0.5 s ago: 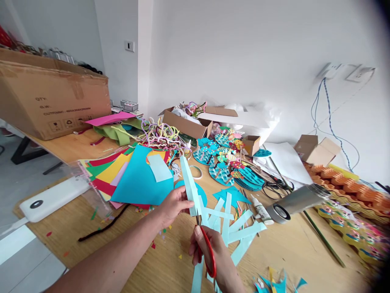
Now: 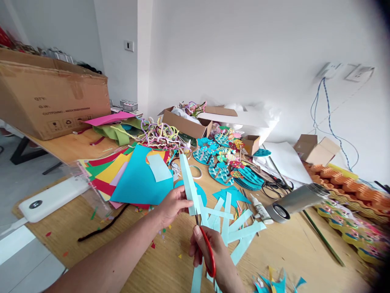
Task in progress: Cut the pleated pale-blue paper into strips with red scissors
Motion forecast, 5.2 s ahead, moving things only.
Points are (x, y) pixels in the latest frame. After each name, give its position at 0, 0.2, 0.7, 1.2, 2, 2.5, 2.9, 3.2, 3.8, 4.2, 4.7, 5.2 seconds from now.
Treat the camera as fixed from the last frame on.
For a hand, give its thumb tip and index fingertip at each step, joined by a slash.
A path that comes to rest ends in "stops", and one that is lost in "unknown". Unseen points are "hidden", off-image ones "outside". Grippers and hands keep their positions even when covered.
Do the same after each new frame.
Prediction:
pleated pale-blue paper: (190, 186) (191, 187) (191, 187) (191, 187) (191, 186) (193, 189) (193, 189) (193, 189) (193, 190) (194, 192) stops
left hand: (196, 203)/(198, 194) (197, 203)/(199, 194) (196, 204)/(198, 195) (196, 204)/(198, 194) (197, 205)/(199, 197) (199, 209)/(201, 200) (199, 210)/(202, 200) (200, 210)/(202, 200) (200, 211)/(201, 202) (200, 213)/(202, 205) (200, 213)/(202, 205) (200, 208)/(201, 201)

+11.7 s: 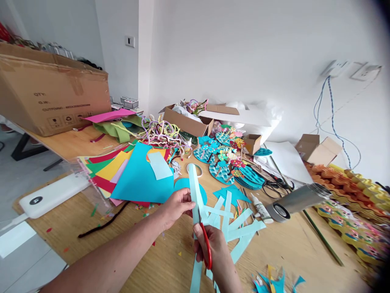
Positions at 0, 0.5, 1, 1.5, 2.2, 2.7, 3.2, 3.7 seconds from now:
pleated pale-blue paper: (196, 199) (198, 202) (198, 202) (196, 204) (196, 204) (196, 205) (196, 208) (196, 209)

